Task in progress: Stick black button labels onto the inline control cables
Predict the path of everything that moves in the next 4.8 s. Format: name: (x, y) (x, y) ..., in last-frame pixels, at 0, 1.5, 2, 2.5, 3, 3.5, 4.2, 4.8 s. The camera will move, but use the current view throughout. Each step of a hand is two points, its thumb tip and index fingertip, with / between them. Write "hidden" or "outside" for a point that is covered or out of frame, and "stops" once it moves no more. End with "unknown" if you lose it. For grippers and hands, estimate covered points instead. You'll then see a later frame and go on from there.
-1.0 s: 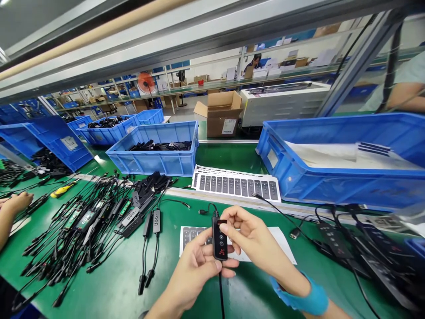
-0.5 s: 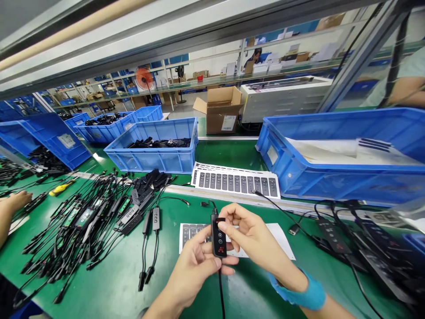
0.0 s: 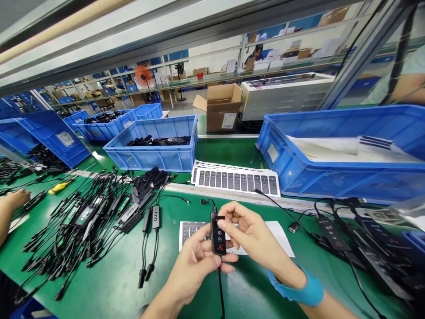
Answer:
black inline control cable: (216, 234) (212, 222) hidden hidden hidden hidden hidden hidden
black inline control cable: (156, 216) (156, 216) (156, 216) (156, 216) (156, 216) (155, 213) (220, 233) (221, 236)
black button label: hidden hidden hidden (216, 233) (224, 234) (245, 210) (232, 228) (225, 237)
white label backing sheet: (236, 240) (236, 240) (236, 240) (236, 240) (245, 240) (237, 229) stops
right hand: (218, 219)/(221, 220) (202, 240)/(206, 218) unknown

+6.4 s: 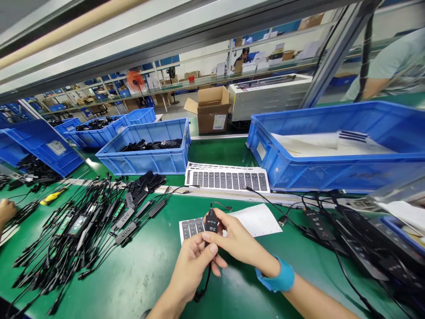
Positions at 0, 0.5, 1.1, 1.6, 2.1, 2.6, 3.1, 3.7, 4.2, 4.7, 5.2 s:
black inline control cable: (157, 207) (157, 207) (157, 207) (157, 207) (157, 201) (189, 211) (202, 228) (206, 230) stops
black button label: (206, 236) (206, 236) (206, 236) (207, 213) (221, 200) (219, 207) (216, 216) (208, 230) stops
left hand: (222, 244)/(223, 243) (215, 235)/(222, 241) (190, 252)/(197, 239) (185, 242)/(190, 232) (156, 207)/(151, 203) (189, 213)/(194, 212) (212, 241)/(206, 224) (217, 250)/(212, 223) (215, 249)/(212, 223) stops
right hand: (204, 232)/(208, 227) (208, 224)/(202, 208) (284, 214)/(283, 212) (213, 206)/(215, 210) (231, 194)/(234, 197) (228, 197)/(230, 199) (217, 203)/(222, 205) (205, 215)/(209, 216) stops

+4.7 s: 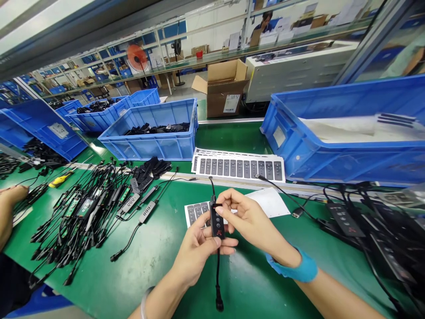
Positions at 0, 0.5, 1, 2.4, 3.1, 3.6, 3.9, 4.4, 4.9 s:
black inline control cable: (216, 222) (216, 221) (218, 220) (373, 219) stops
black inline control cable: (147, 212) (147, 212) (147, 212) (147, 212) (164, 198) (206, 214) (207, 215) stops
black button label: hidden hidden hidden (208, 211) (221, 204) (211, 216) stops
left hand: (226, 237)/(220, 211) (226, 237)/(221, 212) (228, 233)/(230, 234) (191, 227)/(202, 212) (168, 200)/(164, 197) (216, 235)/(207, 207) stops
right hand: (216, 207)/(217, 206) (215, 208)/(218, 202) (209, 212)/(212, 214) (209, 204)/(207, 203) (228, 195)/(231, 197) (209, 206)/(213, 203) stops

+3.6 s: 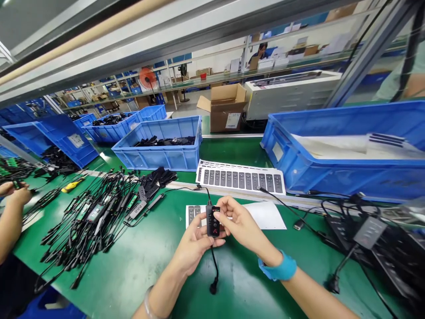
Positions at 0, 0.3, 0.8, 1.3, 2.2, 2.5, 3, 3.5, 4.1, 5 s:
black inline control cable: (211, 221) (212, 222) (213, 222) (213, 223) (213, 224) (213, 224) (217, 224) (221, 227) (379, 250) (379, 250)
black inline control cable: (137, 209) (137, 209) (137, 209) (137, 209) (137, 209) (137, 209) (137, 209) (137, 209) (137, 209) (156, 197)
black button label: (197, 212) (197, 212) (197, 212) (197, 212) (197, 212) (197, 212) (197, 212) (197, 212) (197, 212) (221, 206)
white label backing sheet: (236, 217) (236, 217) (236, 217) (236, 217) (236, 217) (236, 217) (236, 217) (236, 217) (236, 222) (239, 227)
left hand: (220, 240)/(211, 215) (222, 241)/(213, 216) (222, 240)/(213, 216) (222, 240)/(213, 217) (223, 237)/(215, 218) (222, 238)/(214, 217) (222, 231)/(225, 233) (222, 228)/(224, 227) (185, 225)/(193, 214) (158, 202)/(155, 199)
right hand: (214, 212)/(218, 211) (213, 214)/(216, 211) (213, 215)/(216, 211) (213, 214)/(216, 211) (212, 216)/(214, 212) (213, 216)/(216, 207) (213, 210)/(211, 214) (222, 216)/(216, 202) (240, 212)/(232, 206) (233, 198)/(234, 202)

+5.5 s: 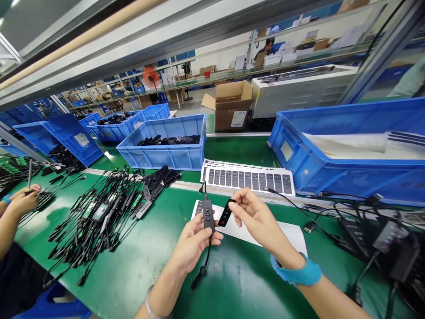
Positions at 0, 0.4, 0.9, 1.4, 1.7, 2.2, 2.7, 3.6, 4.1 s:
black inline control cable: (208, 216) (217, 222) (218, 223) (219, 223) (220, 225) (219, 223) (219, 226) (289, 240) (333, 249)
black button label: (226, 213) (222, 222) (221, 225) (221, 225) (221, 226) (219, 224) (219, 226) hidden hidden
black button label: (199, 209) (199, 209) (199, 209) (199, 209) (199, 209) (199, 209) (199, 209) (199, 209) (196, 220)
left hand: (216, 226)/(214, 213) (229, 243)/(228, 220) (228, 243)/(228, 221) (229, 240)/(229, 220) (230, 240)/(229, 220) (230, 241)/(229, 222) (225, 228)/(226, 230) (240, 266)/(237, 234) (248, 271)/(240, 234)
right hand: (230, 202)/(234, 204) (222, 211)/(224, 210) (220, 213)/(223, 211) (219, 214)/(220, 212) (220, 214)/(221, 212) (216, 220)/(219, 202) (221, 207)/(213, 208) (314, 205)/(309, 197) (202, 211)/(201, 213)

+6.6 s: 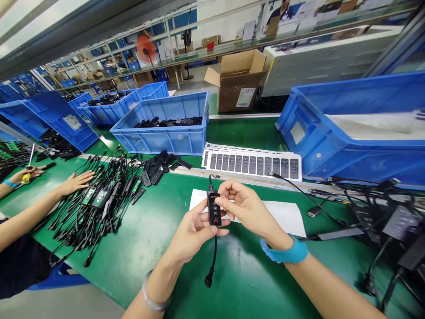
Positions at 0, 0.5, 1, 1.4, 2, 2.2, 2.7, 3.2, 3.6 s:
black inline control cable: (213, 209) (214, 208) (214, 209) (214, 209) (216, 208) (212, 209) (314, 184) (351, 221) (383, 254)
black button label: (215, 210) (216, 209) (216, 210) (215, 210) (216, 208) (212, 209) (310, 183) hidden hidden
white label backing sheet: (247, 214) (247, 214) (247, 214) (247, 214) (247, 214) (247, 214) (256, 214) (246, 209) (340, 102)
left hand: (223, 228)/(218, 197) (222, 226)/(219, 197) (223, 225)/(220, 197) (225, 224)/(221, 198) (223, 217)/(227, 212) (218, 211)/(221, 215) (207, 215)/(206, 199) (183, 204)/(178, 194) (187, 200)/(180, 187)
right hand: (216, 198)/(220, 197) (216, 198)/(220, 197) (215, 199)/(219, 197) (214, 200)/(219, 187) (218, 191)/(208, 192) (214, 205)/(206, 188) (312, 174)/(302, 157) (241, 211)/(243, 195) (379, 107)/(358, 104)

